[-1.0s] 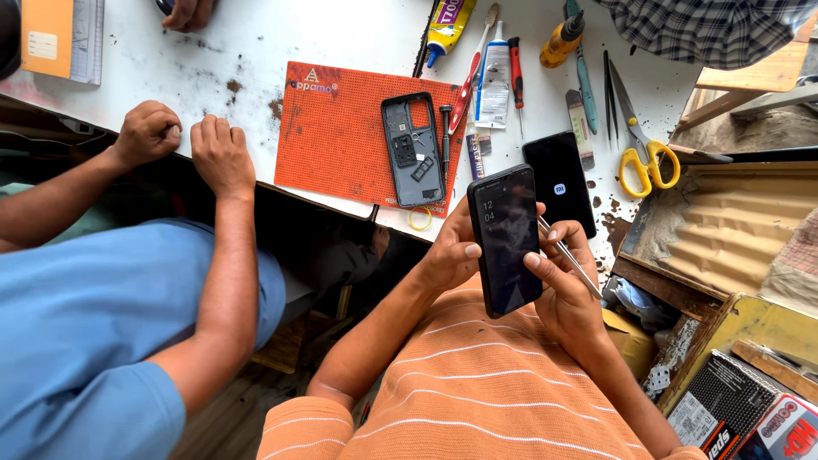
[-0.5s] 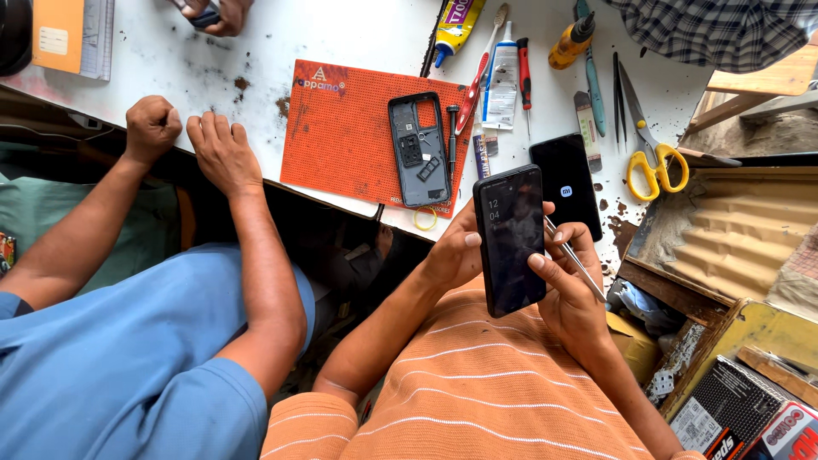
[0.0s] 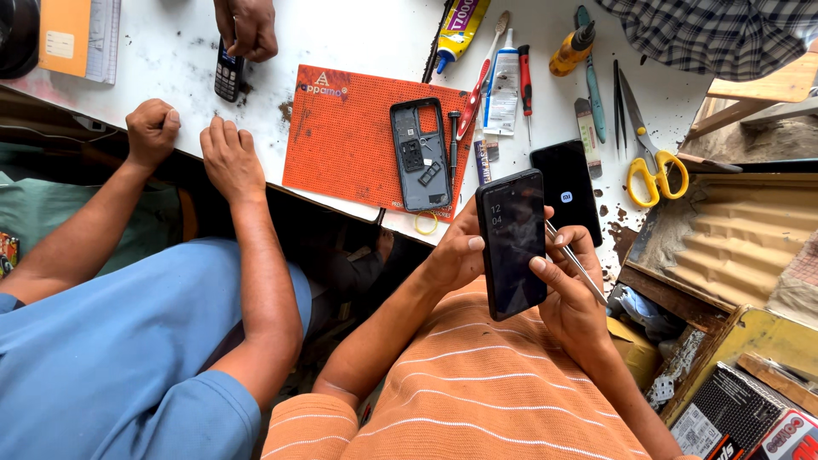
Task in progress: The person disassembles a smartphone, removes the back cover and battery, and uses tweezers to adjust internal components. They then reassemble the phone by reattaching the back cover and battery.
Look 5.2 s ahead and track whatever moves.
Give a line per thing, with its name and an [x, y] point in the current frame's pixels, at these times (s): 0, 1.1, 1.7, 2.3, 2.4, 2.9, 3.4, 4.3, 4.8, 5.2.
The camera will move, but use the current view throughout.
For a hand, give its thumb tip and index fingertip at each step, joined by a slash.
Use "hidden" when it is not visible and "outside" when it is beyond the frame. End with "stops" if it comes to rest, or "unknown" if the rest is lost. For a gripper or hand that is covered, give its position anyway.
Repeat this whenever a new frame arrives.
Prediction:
black smartphone with exposed battery: [514, 244] [472, 249] [444, 271] [441, 265] [444, 263] [453, 261] [467, 267] [485, 263] [486, 262] [474, 264]
silver metal tweezers: [576, 262] [539, 243] [511, 208] [485, 175] stops
left hand: [481, 240]/[517, 187] [462, 236]/[448, 199] [417, 252]/[413, 210] [416, 246]/[412, 204] [420, 245]/[415, 203] [429, 245]/[426, 190] [444, 237]/[463, 184] [466, 230]/[482, 180] [470, 239]/[482, 183] [452, 246]/[459, 195]
right hand: [536, 263]/[560, 244] [540, 227]/[536, 215] [494, 177]/[489, 164] [447, 164]/[454, 161] [449, 161]/[455, 161] [478, 175]/[485, 164] [465, 240]/[464, 230] [487, 238]/[477, 225] [489, 240]/[480, 226] [494, 167]/[494, 155]

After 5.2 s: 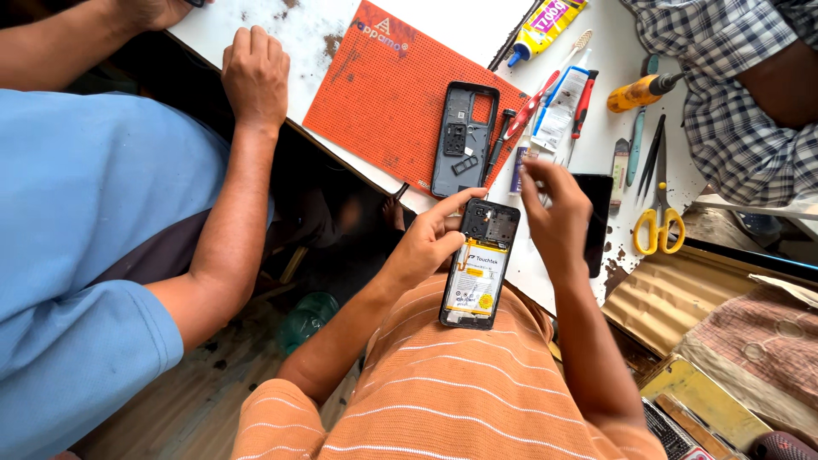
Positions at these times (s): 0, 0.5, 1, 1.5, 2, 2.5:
black precision screwdriver: [498, 142] [494, 134] [565, 172] [560, 228] [571, 231] [597, 232]
left hand: [462, 241]/[484, 193] [446, 243]/[465, 193] [446, 246]/[466, 192] [457, 245]/[480, 192] [444, 242]/[479, 192] [442, 242]/[475, 194]
right hand: [522, 177]/[526, 165] [494, 144]/[520, 109] [573, 167]/[583, 155] [525, 237]/[590, 233] [530, 235]/[596, 236] [533, 240]/[605, 238]

